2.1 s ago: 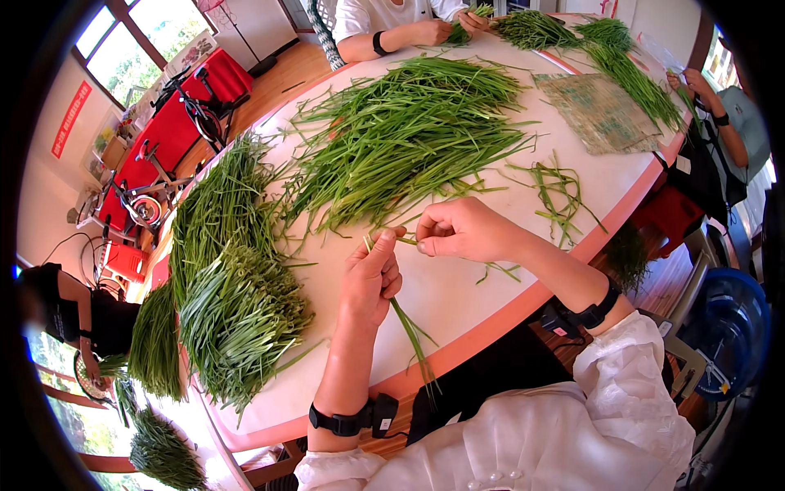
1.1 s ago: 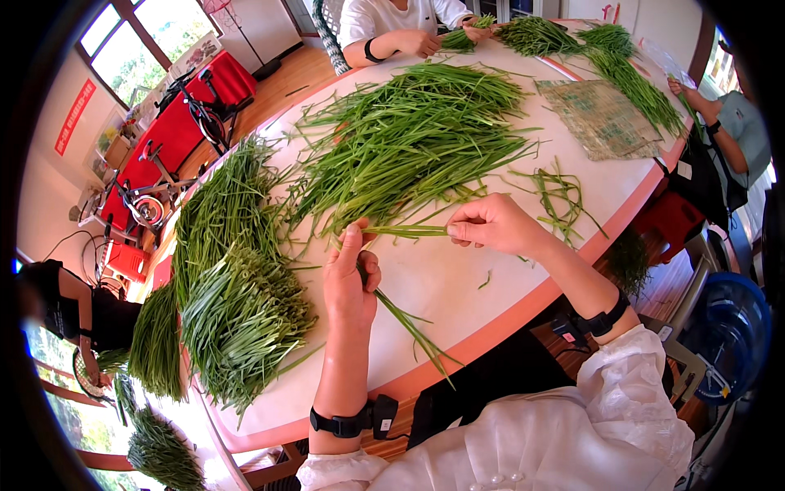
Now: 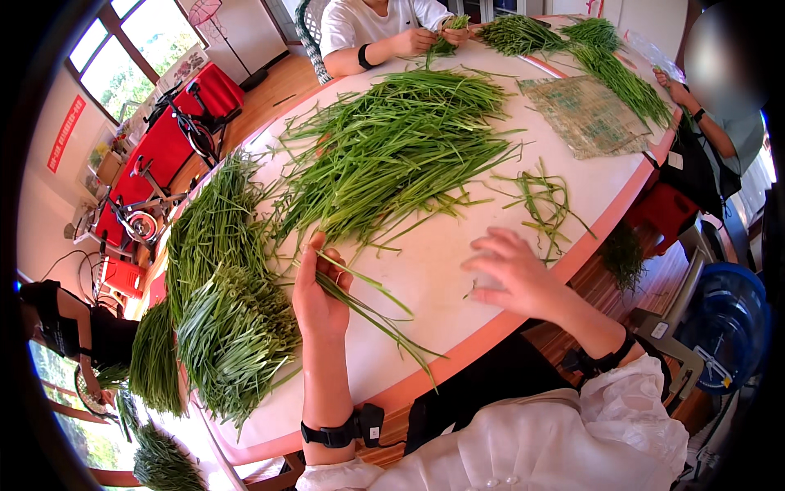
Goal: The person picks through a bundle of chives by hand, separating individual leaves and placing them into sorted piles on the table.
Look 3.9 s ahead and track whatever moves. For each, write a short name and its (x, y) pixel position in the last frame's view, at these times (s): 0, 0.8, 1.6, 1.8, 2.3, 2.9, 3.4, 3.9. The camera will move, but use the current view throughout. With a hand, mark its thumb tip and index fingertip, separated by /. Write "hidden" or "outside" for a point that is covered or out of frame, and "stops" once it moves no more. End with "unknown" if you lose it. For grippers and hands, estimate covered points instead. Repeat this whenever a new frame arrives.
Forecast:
small bunch of chives: (350, 301) (347, 321) (347, 325) (348, 321) (347, 311) (343, 310) (351, 320) (354, 321)
single chive stalk: hidden hidden (366, 284) (375, 280) (388, 269) (367, 276) hidden hidden
left hand: (307, 250)/(322, 237) (310, 263)/(325, 255) (310, 266)/(327, 260) (305, 264)/(323, 256) (306, 258)/(322, 251) (306, 255)/(323, 252) (314, 258)/(331, 254) (322, 259)/(338, 255)
right hand: (484, 281)/(482, 265) (409, 204)/(408, 198) (370, 285)/(372, 299) (396, 280)/(396, 298) (460, 280)/(453, 286) (525, 210)/(515, 195) (418, 199)/(415, 190) (455, 253)/(442, 240)

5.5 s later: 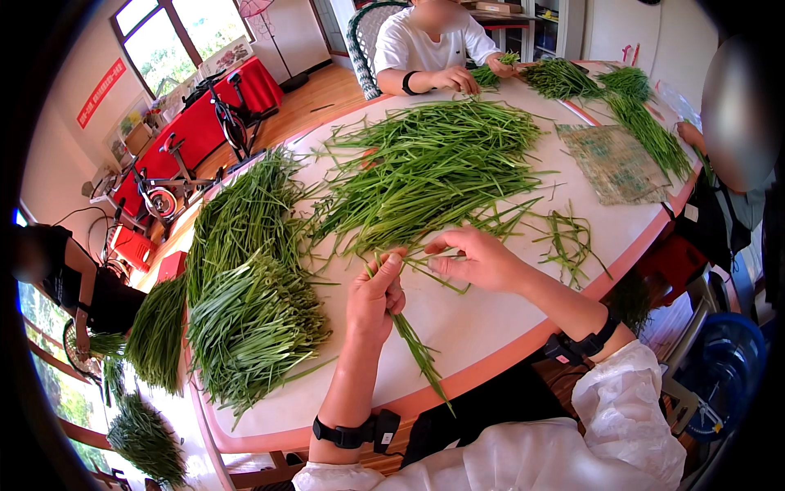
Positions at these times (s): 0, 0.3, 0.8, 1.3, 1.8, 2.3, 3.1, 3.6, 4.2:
small bunch of chives: (405, 329) (399, 327) (398, 315) (426, 328) (413, 308) (407, 322) (403, 337) stops
single chive stalk: (426, 270) (421, 282) (443, 299) (469, 327) (457, 320) hidden hidden hidden hidden
single chive stalk: hidden hidden hidden hidden hidden (455, 243) (417, 266) (445, 280) (461, 310)
left hand: (395, 256)/(403, 253) (369, 251)/(381, 255) (373, 246)/(387, 248) (441, 266)/(445, 263) (392, 247)/(409, 247) (392, 252)/(403, 247) (392, 257)/(402, 257) (401, 259)/(411, 258) (415, 265)/(424, 268)
right hand: (433, 259)/(428, 253) (438, 286)/(435, 306) (527, 286)/(525, 296) (476, 248)/(455, 267) (488, 266)/(484, 260) (466, 245)/(466, 245) (419, 272)/(422, 269) (433, 259)/(432, 265) (434, 277)/(440, 282)

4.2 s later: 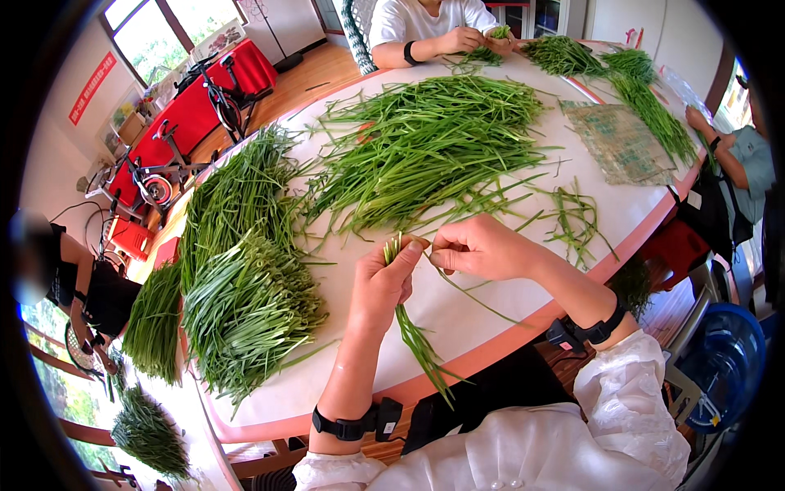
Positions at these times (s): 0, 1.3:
left hand: (415, 244)/(424, 247) (400, 233)/(412, 231)

